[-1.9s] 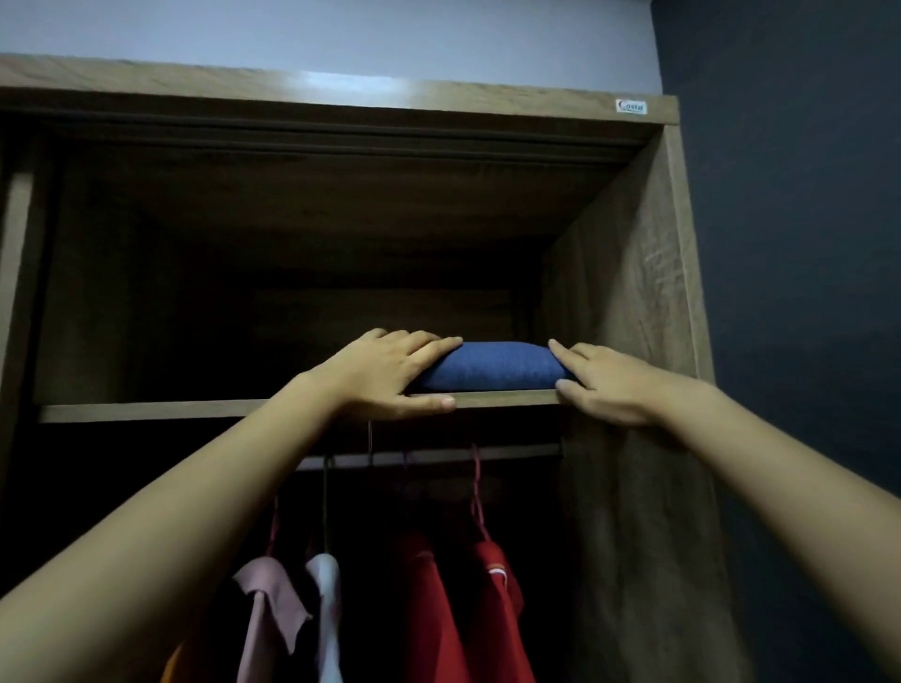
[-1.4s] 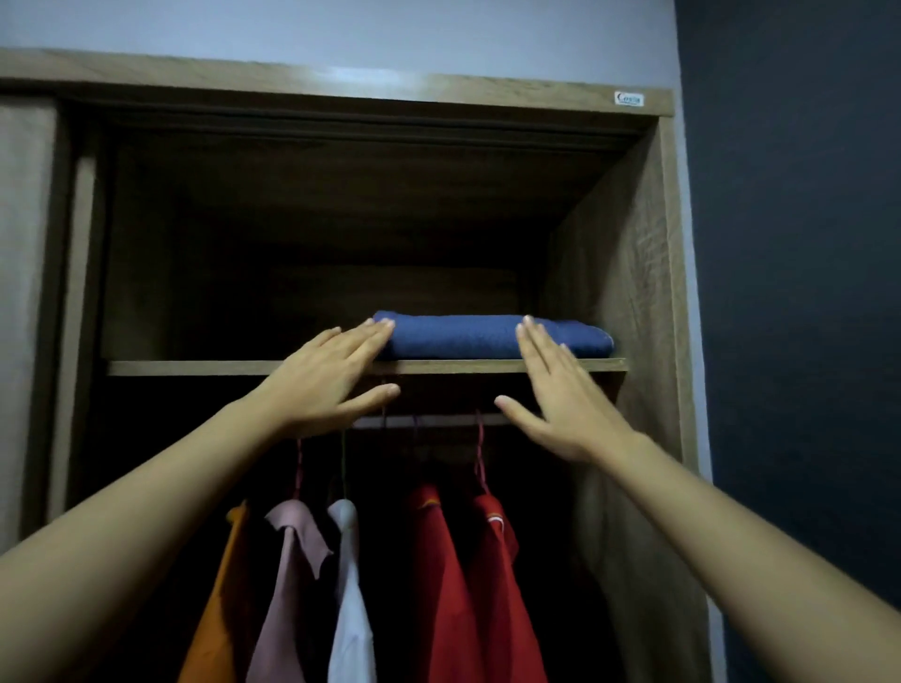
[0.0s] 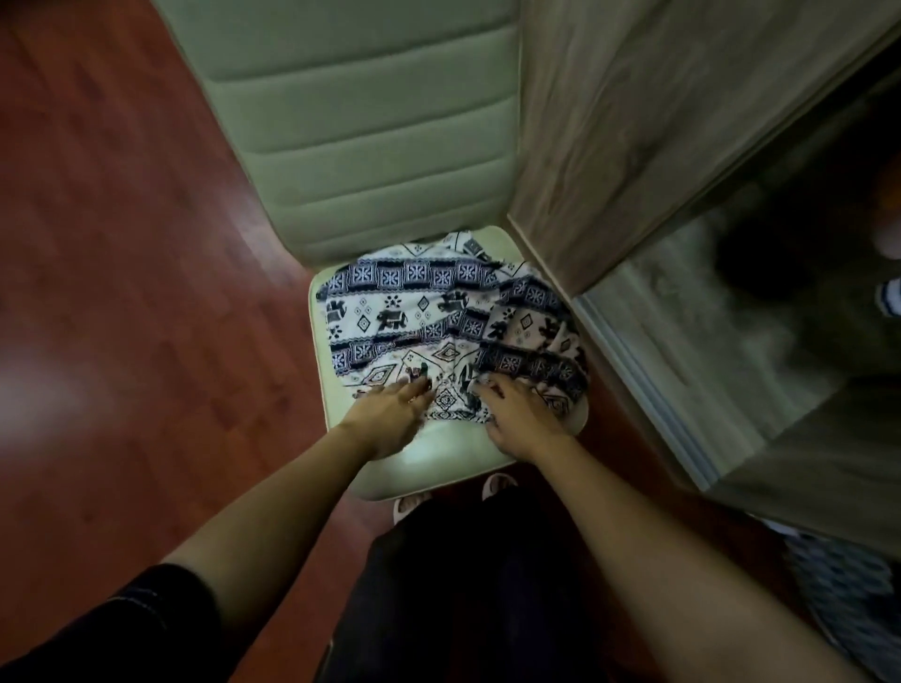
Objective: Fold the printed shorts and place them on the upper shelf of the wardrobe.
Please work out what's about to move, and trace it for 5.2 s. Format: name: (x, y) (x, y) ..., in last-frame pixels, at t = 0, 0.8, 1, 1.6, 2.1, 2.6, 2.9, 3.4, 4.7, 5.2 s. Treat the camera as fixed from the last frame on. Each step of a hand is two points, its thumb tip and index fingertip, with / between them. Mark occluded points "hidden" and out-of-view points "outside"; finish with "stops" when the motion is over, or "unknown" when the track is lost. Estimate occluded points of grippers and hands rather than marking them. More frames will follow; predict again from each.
black and white elephant-print shorts: (448, 327) (459, 293) (513, 211) hidden hidden hidden (643, 238) hidden hidden hidden
left hand: (426, 416)/(434, 379) (385, 317)/(384, 303) (329, 55)/(318, 73) unknown
right hand: (489, 416)/(476, 376) (569, 324)/(525, 308) (726, 90)/(644, 111) unknown

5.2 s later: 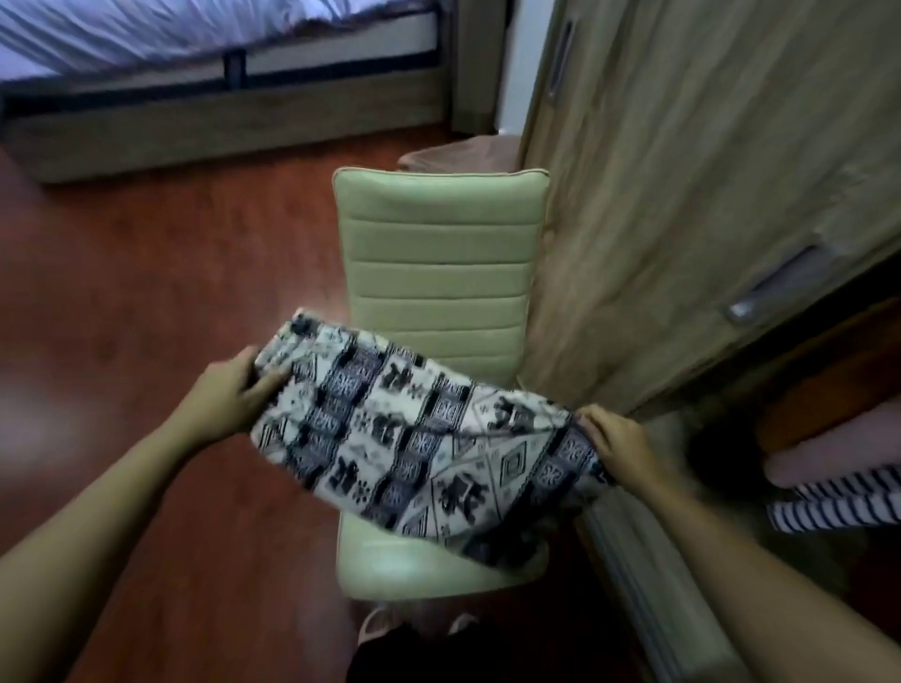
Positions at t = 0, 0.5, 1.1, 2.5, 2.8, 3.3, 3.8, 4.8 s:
black and white elephant-print shorts: hidden (402, 448) (435, 455) (456, 455) (469, 468) (440, 478) (446, 481) (448, 483)

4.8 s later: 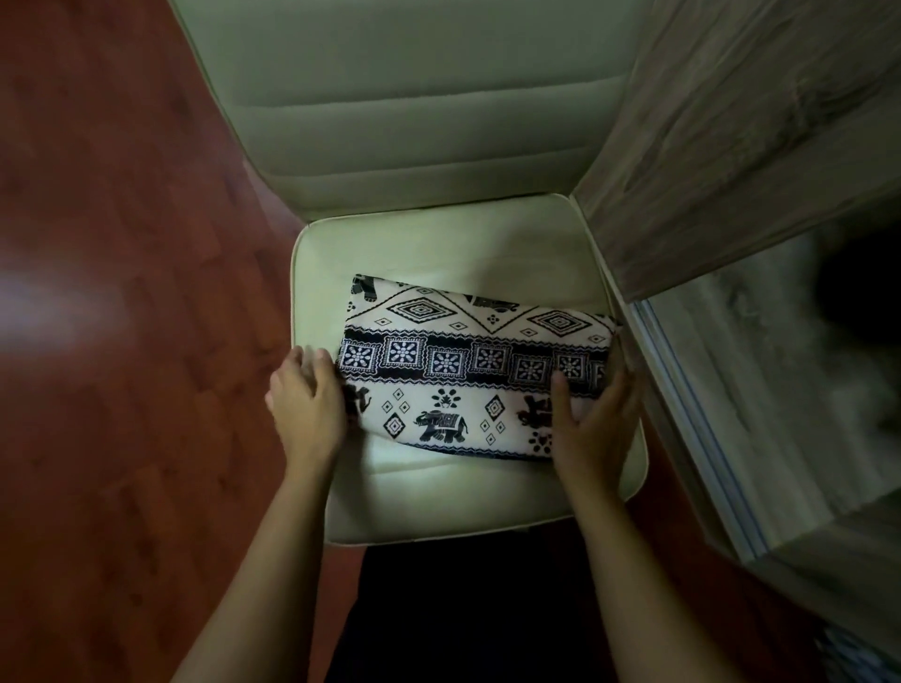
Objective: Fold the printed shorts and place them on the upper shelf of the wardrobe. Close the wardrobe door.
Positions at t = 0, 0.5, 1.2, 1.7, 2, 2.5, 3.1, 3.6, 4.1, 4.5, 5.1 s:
left hand: (328, 350)/(304, 348) (396, 389)/(374, 368) unknown
right hand: (546, 376)/(615, 361) (541, 388)/(562, 377) unknown

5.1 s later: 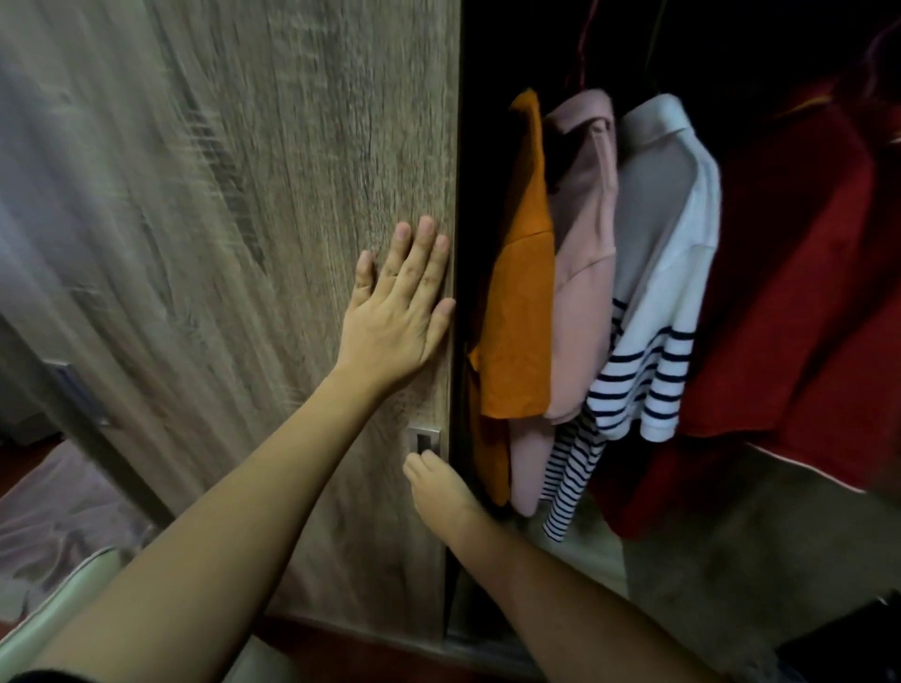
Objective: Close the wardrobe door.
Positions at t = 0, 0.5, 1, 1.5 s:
wooden sliding wardrobe door: (260, 289) (469, 290) (712, 294) (836, 325)
left hand: (446, 294)/(434, 231) (676, 331)/(714, 269) outside outside
right hand: (430, 502)/(407, 475) (571, 524)/(552, 494) (757, 562)/(731, 516) (858, 580)/(828, 530)

